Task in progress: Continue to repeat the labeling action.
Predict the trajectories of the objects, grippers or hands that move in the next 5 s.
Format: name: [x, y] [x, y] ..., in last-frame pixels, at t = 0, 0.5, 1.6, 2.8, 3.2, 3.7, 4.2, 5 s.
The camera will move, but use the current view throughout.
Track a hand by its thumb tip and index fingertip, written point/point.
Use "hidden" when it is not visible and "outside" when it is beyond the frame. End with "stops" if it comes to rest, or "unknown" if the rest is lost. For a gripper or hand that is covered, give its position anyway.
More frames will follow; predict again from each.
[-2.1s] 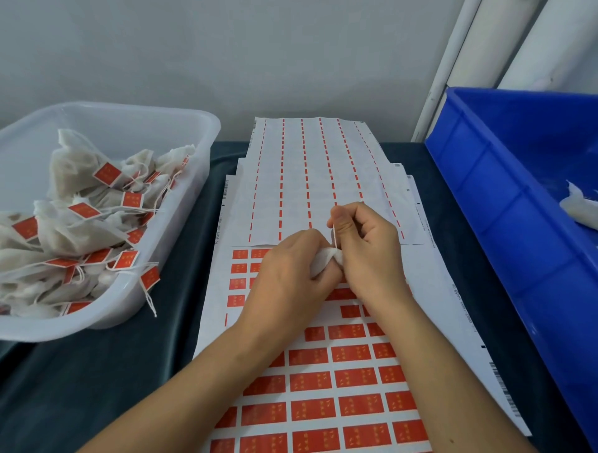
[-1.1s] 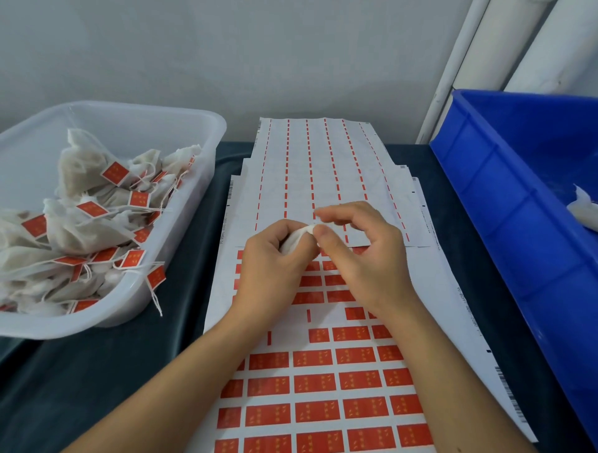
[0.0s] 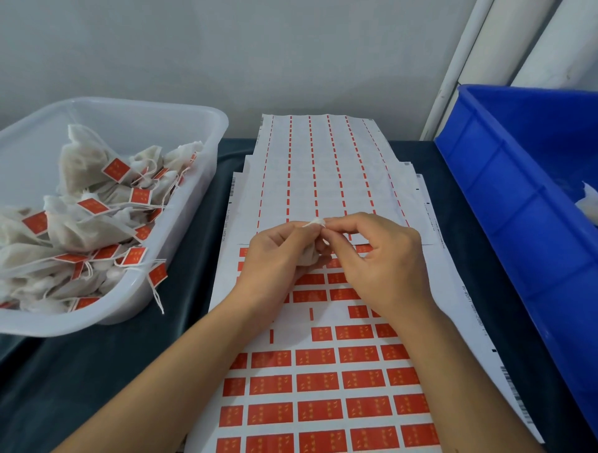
white cloth tea bag with string: [310, 245] [314, 241] [305, 271] [286, 251] [290, 256] [289, 255] [288, 254] [286, 250]
left hand: [314, 226]/[332, 244] [328, 226]/[321, 230] [315, 237]/[323, 245] [269, 208]/[278, 214] [274, 211]/[282, 216] [274, 210]/[280, 216] [272, 210]/[279, 216] [268, 209]/[275, 216]
right hand: [328, 233]/[330, 221] [345, 221]/[343, 221] [352, 211]/[352, 212] [279, 302]/[318, 286] [283, 303]/[311, 290] [285, 293]/[307, 284] [291, 286]/[308, 286] [286, 281]/[303, 278]

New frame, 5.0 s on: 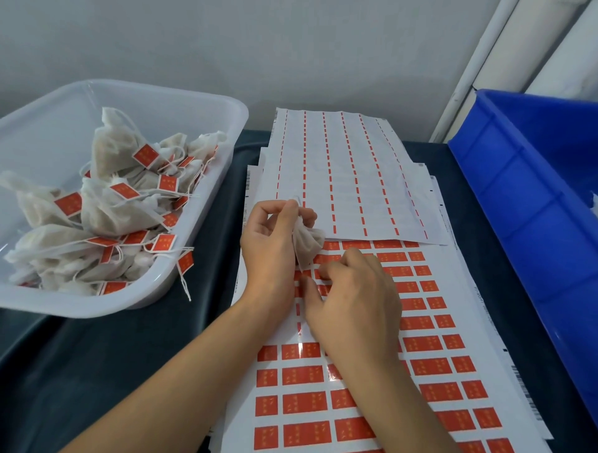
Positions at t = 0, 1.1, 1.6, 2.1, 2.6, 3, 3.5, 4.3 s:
white cloth tea bag with string: [306, 243] [304, 242] [304, 241] [303, 242] [302, 241] [288, 230] [288, 234] [296, 236]
sheet of red sticker labels: [376, 342] [375, 343] [375, 343] [375, 343] [376, 341] [398, 332] stops
left hand: [291, 202]/[297, 209] [287, 200]/[294, 206] [287, 201]/[292, 207] [287, 202]/[291, 207] [287, 201]/[291, 205] [271, 187]/[275, 191] [272, 190]/[277, 195] [284, 195]/[287, 200]
right hand: [305, 273]/[320, 271] [314, 264]/[325, 263] [323, 266]/[326, 266] [313, 267]/[321, 257] [327, 268]/[333, 256] [329, 274]/[332, 255] [263, 309]/[304, 288] [276, 296]/[301, 285]

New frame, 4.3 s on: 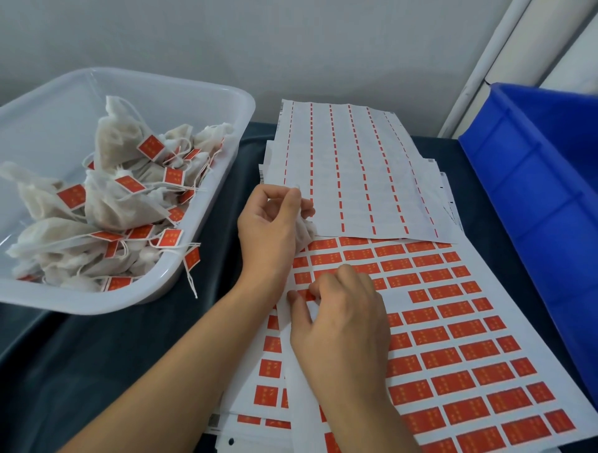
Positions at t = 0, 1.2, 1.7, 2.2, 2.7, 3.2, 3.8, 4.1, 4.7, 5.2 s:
white cloth tea bag with string: [304, 232] [306, 236] [308, 236] [308, 236] [310, 237] [310, 236] [311, 237] [311, 237] [311, 238] [318, 241]
red sticker label: hidden hidden hidden hidden hidden hidden [311, 298] [311, 296] [363, 266] [374, 237]
sheet of red sticker labels: [407, 332] [404, 344] [406, 343] [407, 345] stops
left hand: [292, 190]/[295, 195] [300, 192]/[301, 200] [298, 192]/[299, 199] [296, 191]/[298, 197] [299, 192]/[301, 197] [300, 191]/[302, 196] [300, 190]/[301, 197] [300, 191]/[302, 197] [300, 191]/[305, 196] [312, 189]/[319, 200]
right hand: [283, 293]/[308, 282] [295, 284]/[310, 296] [305, 280]/[315, 303] [288, 285]/[309, 286] [302, 284]/[312, 296] [305, 280]/[314, 302] [308, 278]/[316, 300] [310, 278]/[316, 280] [389, 235]/[375, 242] [366, 229]/[372, 206]

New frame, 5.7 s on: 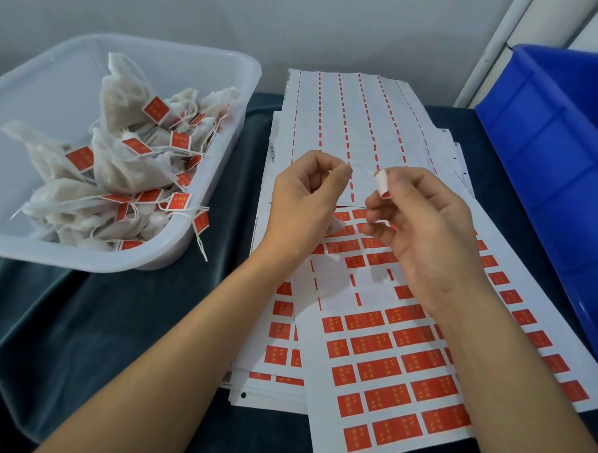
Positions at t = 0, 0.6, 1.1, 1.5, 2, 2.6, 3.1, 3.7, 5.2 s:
white cloth tea bag with string: [335, 222] [336, 226] [336, 228] [336, 234] [338, 235] [338, 238] [333, 229] [334, 230] [330, 243]
red sticker label: [382, 183] [378, 179] [377, 187] [388, 172] [378, 181] [372, 184] [358, 170] [362, 178] [378, 194]
left hand: [341, 165]/[345, 176] [346, 169]/[349, 179] [346, 168]/[350, 179] [356, 174]/[364, 182] [360, 175]/[369, 186] [359, 177]/[373, 187] [347, 165]/[358, 177] [350, 170]/[359, 183] [366, 182]/[373, 187]
right hand: [392, 174]/[376, 176] [394, 176]/[382, 169] [399, 191]/[391, 173] [409, 172]/[413, 152] [386, 178]/[400, 146] [381, 180]/[388, 157] [411, 169]/[412, 141] [377, 173]/[365, 180] [389, 170]/[385, 171]

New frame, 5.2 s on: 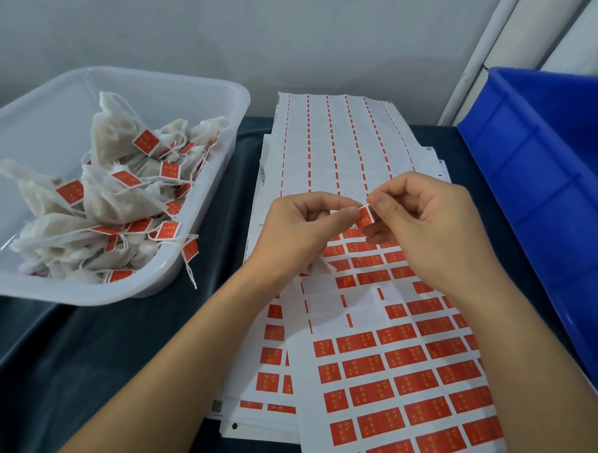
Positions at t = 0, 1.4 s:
red sticker label: [364, 217] [354, 210]
left hand: [352, 205]/[359, 209] [344, 199]/[345, 206]
right hand: [373, 194]/[369, 194] [355, 191]/[351, 188]

